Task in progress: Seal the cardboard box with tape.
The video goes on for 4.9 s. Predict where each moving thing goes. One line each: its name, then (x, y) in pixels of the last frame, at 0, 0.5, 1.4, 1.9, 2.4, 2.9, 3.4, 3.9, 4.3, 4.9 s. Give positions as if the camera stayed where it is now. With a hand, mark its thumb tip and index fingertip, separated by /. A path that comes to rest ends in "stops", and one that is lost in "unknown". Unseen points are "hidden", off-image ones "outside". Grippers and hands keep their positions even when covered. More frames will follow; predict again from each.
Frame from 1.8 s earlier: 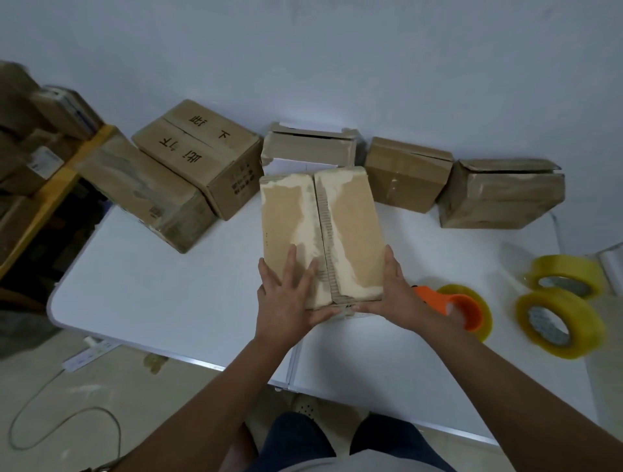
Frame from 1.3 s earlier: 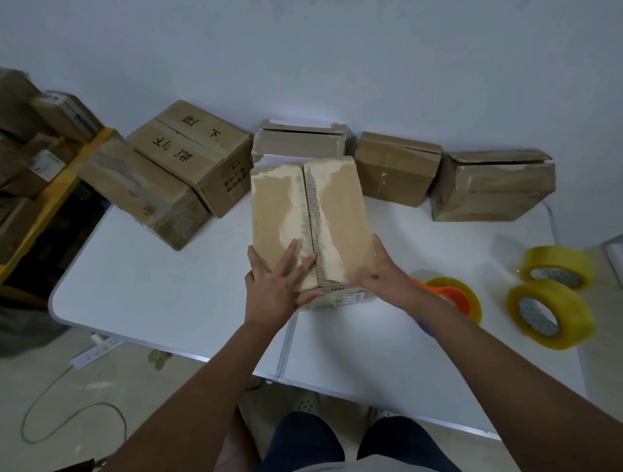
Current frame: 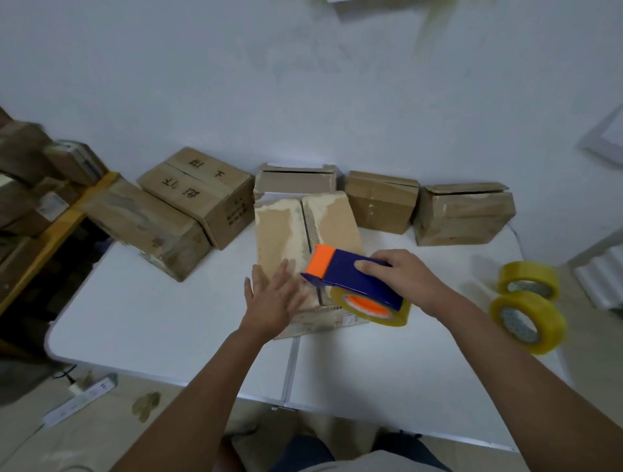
orange and blue tape dispenser: (358, 284) (344, 290) (339, 285) (404, 294) (436, 297) (441, 294) (441, 291) (433, 290) (432, 291) (421, 304)
left hand: (307, 291)/(297, 275) (285, 269)/(295, 276) (276, 279)/(285, 281) (193, 302)/(196, 303) (243, 313)/(233, 318) (259, 303)/(240, 309) (260, 307)/(241, 312) (260, 307)/(242, 313) (261, 310)/(224, 296) (332, 330)/(338, 298)
right hand: (355, 261)/(360, 272) (336, 265)/(341, 271) (327, 268)/(335, 267) (379, 280)/(388, 279) (408, 273)/(430, 287) (415, 268)/(432, 282) (417, 270)/(431, 283) (410, 273)/(425, 285) (409, 273)/(420, 285) (401, 284)/(415, 300)

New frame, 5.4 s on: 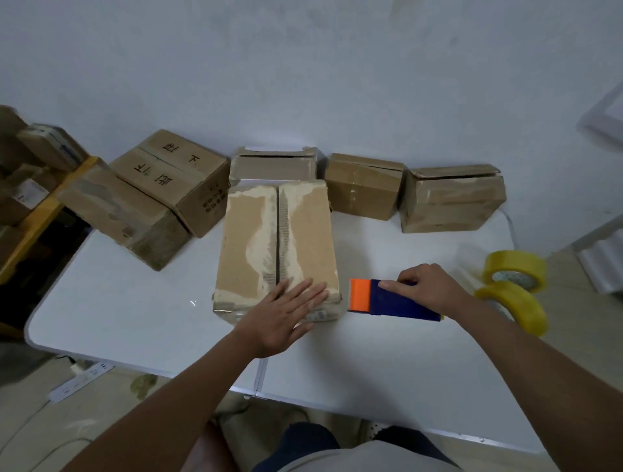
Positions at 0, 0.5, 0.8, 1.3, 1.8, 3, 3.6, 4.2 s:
orange and blue tape dispenser: (394, 300) (424, 300) (421, 302) (395, 299) (413, 295) (397, 293) stops
left hand: (312, 321)/(322, 289) (315, 325)/(324, 289) (335, 297)/(334, 288) (351, 297)/(348, 281) (352, 297)/(347, 277) (339, 272)/(350, 264) (316, 304)/(326, 277) (345, 294)/(348, 267)
right hand: (381, 279)/(395, 295) (407, 279)/(424, 296) (411, 294)/(422, 295) (393, 296)/(406, 289) (406, 279)/(425, 283) (366, 291)/(366, 292) (367, 287)/(365, 292) (367, 283)/(366, 286)

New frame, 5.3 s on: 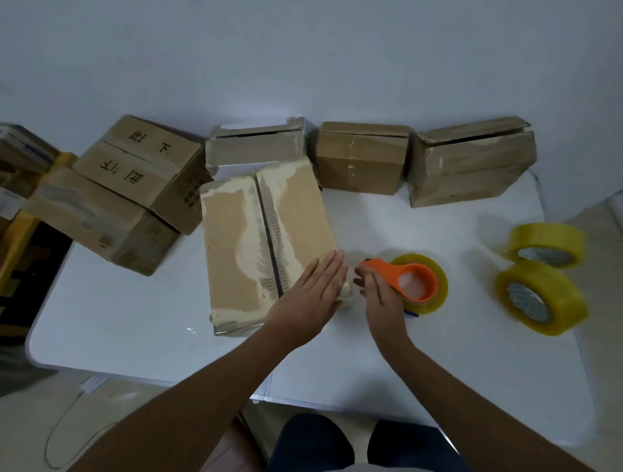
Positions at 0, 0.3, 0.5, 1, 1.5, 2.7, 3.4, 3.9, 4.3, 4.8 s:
large cardboard box with torn surface: (271, 243) (270, 245) (271, 244) (272, 248) (274, 246) (275, 242) (275, 248) (258, 296) (186, 356) (79, 360)
left hand: (339, 296)/(340, 261) (339, 298)/(341, 262) (342, 304)/(341, 262) (178, 321)/(200, 319) (193, 330)/(200, 328) (206, 314)/(212, 291) (225, 270)/(216, 259) (217, 335)/(192, 326) (148, 426)/(116, 428) (59, 400)/(6, 429)
right hand: (365, 280)/(357, 267) (344, 289)/(349, 266) (343, 289)/(346, 265) (243, 330)/(237, 296) (226, 327)/(216, 295) (223, 325)/(209, 295) (316, 264)/(326, 247) (297, 316)/(304, 282) (228, 358)/(223, 311) (96, 325)/(113, 290)

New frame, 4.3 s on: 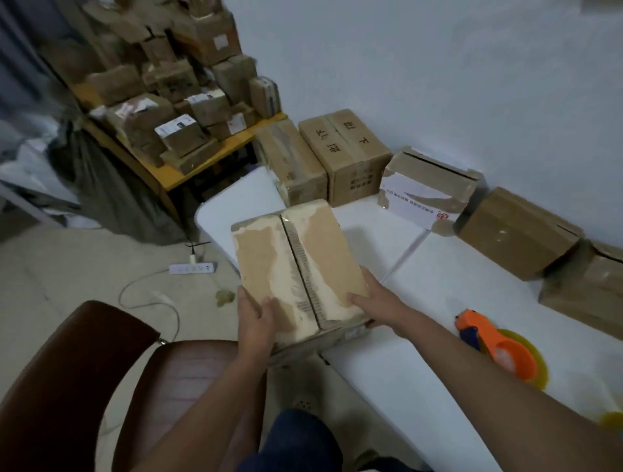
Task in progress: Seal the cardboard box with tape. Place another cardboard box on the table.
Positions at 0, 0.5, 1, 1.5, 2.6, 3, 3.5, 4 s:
large cardboard box with torn surface: (300, 277) (238, 234) (243, 187) (237, 193) stops
small cardboard box with white patches: (428, 191) (428, 191) (428, 191) (428, 191) (412, 225) (402, 266) stops
left hand: (266, 297)/(244, 284) (231, 243)/(195, 239) (238, 228)/(226, 197) (345, 217)/(358, 198) (369, 210)/(370, 205) (356, 248)/(356, 226) (407, 271)/(418, 256) (399, 282)/(415, 258)
right hand: (345, 291)/(355, 261) (277, 216)/(291, 204) (302, 196)/(312, 189) (424, 210)/(432, 209) (445, 255)/(455, 251) (445, 311)/(450, 306) (483, 354)/(498, 349) (488, 350)/(505, 350)

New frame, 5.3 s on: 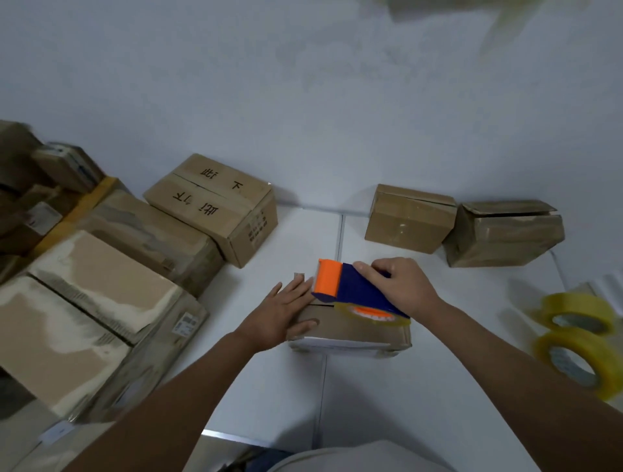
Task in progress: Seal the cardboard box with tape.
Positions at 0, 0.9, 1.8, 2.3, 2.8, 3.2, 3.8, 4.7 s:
orange and blue tape dispenser: (360, 291) (354, 289) (346, 298) (346, 298) (347, 297) (352, 297) (408, 298) (406, 304)
small cardboard box with white patches: (350, 323) (348, 323) (348, 323) (346, 320) (347, 318) (353, 323) (352, 312) (355, 303)
left hand: (315, 320)/(318, 287) (305, 279)/(319, 282) (261, 290)/(265, 299) (287, 307)/(293, 313) (291, 305)/(298, 295) (318, 337)/(309, 272) (315, 341)/(308, 273) (366, 341)/(352, 276)
right hand: (358, 261)/(369, 286) (353, 259)/(362, 279) (329, 268)/(362, 284) (334, 263)/(357, 281) (333, 260)/(354, 276) (330, 261)/(352, 277) (386, 276)/(412, 288) (393, 277)/(418, 291)

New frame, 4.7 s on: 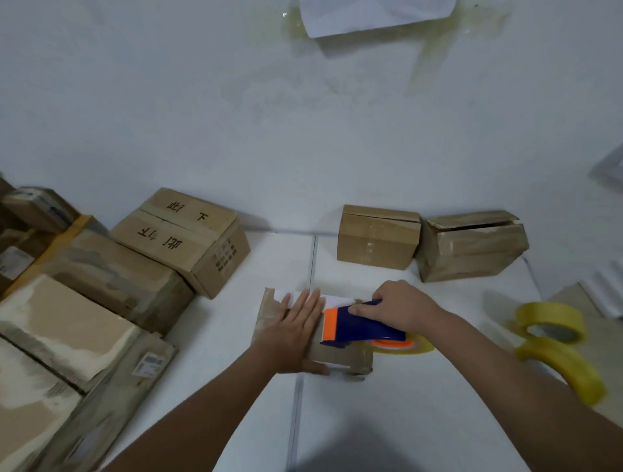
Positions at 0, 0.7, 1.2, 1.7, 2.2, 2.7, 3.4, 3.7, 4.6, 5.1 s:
orange and blue tape dispenser: (372, 327) (394, 334) (390, 332) (442, 341) (452, 350) (401, 337) (416, 342) (419, 326) (399, 340) (399, 340)
small cardboard box with white patches: (313, 332) (317, 330) (314, 327) (323, 326) (323, 326) (316, 327) (311, 330) (303, 313) (303, 283) (302, 285)
left hand: (329, 370)/(316, 301) (339, 371)/(335, 299) (348, 368)/(345, 300) (347, 368)/(343, 302) (346, 368)/(342, 302) (347, 368)/(343, 302) (344, 370)/(343, 303) (310, 353)/(333, 300) (288, 337)/(301, 296) (312, 335)/(310, 304)
right hand: (346, 303)/(375, 315) (375, 310)/(391, 321) (376, 312)/(386, 322) (429, 318)/(436, 330) (442, 331)/(449, 343) (395, 318)/(411, 326) (392, 330)/(399, 329) (400, 316)/(418, 312) (332, 347)/(318, 337) (325, 315)/(336, 297)

